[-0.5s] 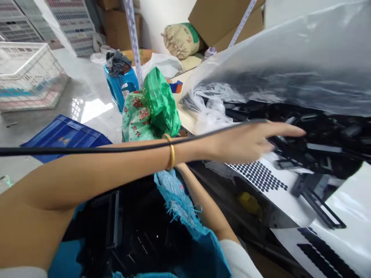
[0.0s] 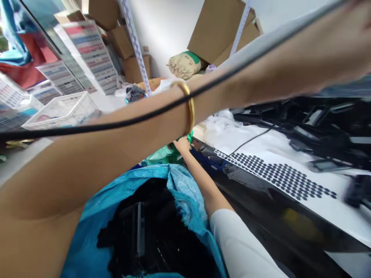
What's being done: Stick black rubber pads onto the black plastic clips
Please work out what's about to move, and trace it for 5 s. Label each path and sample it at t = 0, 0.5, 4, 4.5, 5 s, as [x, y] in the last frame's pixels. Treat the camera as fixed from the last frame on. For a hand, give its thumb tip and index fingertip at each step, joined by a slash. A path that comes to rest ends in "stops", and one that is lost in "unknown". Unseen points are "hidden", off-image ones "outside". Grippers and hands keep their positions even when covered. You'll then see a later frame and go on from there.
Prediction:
blue woven sack of clips: [145, 224] [145, 224] [142, 166] [141, 143] [137, 106]
green woven sack: [168, 153] hidden [247, 114] stops

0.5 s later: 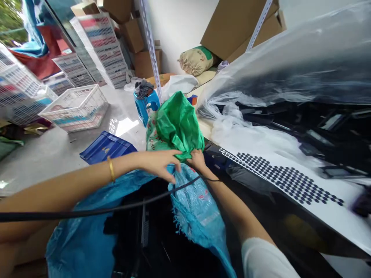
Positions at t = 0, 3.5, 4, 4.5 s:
blue woven sack of clips: [139, 228] [149, 159] [150, 139] [145, 121]
left hand: [174, 183]/[178, 175] [115, 133]/[111, 139] [118, 123]/[117, 125] [130, 125]/[132, 129]

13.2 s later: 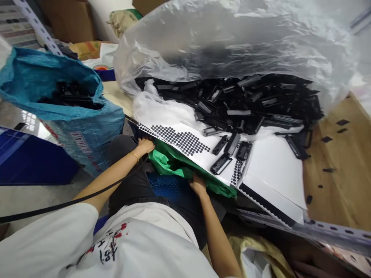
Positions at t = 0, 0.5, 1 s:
green woven sack: [183, 166] [189, 167] [194, 180]
right hand: [187, 179]/[188, 170] [197, 178]/[197, 179] [186, 202]/[184, 202]

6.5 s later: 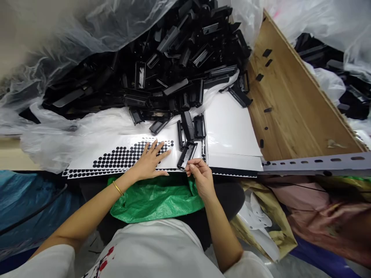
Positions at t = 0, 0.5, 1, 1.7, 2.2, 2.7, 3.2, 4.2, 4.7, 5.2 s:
left hand: [169, 172]/[170, 151] [183, 169]/[185, 170] [179, 171]/[181, 172] [174, 170]/[176, 174] [169, 173]/[170, 177] [175, 181]/[169, 185] [160, 158]/[160, 144] [160, 159]/[160, 142] [169, 167]/[174, 148] [175, 161]/[180, 159]
right hand: [190, 163]/[188, 163] [185, 167]/[187, 171] [182, 170]/[183, 174] [177, 170]/[179, 175] [171, 172]/[174, 177] [170, 182]/[172, 186] [193, 168]/[187, 165] [188, 157]/[195, 156] [191, 148]/[195, 148] [202, 162]/[201, 172]

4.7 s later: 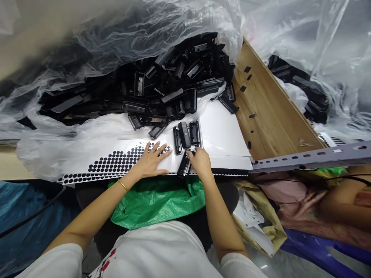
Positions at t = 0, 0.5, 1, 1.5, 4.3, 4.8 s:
white sheet of black rubber pads: [128, 160] [128, 160] [134, 158] [176, 148] stops
large clear plastic bag: [122, 58] [122, 58] [122, 58] [122, 58] [136, 12] hidden
black plastic clip: [185, 164] [187, 162] [181, 162] [176, 154] [184, 155] [184, 155]
left hand: [168, 170]/[172, 151] [174, 164]/[179, 162] [195, 158]/[195, 143] [189, 150]/[182, 134] outside unknown
right hand: [189, 150]/[192, 151] [199, 163]/[199, 173] [195, 158]/[192, 162] [236, 147]/[238, 155] [98, 143]/[97, 136] unknown

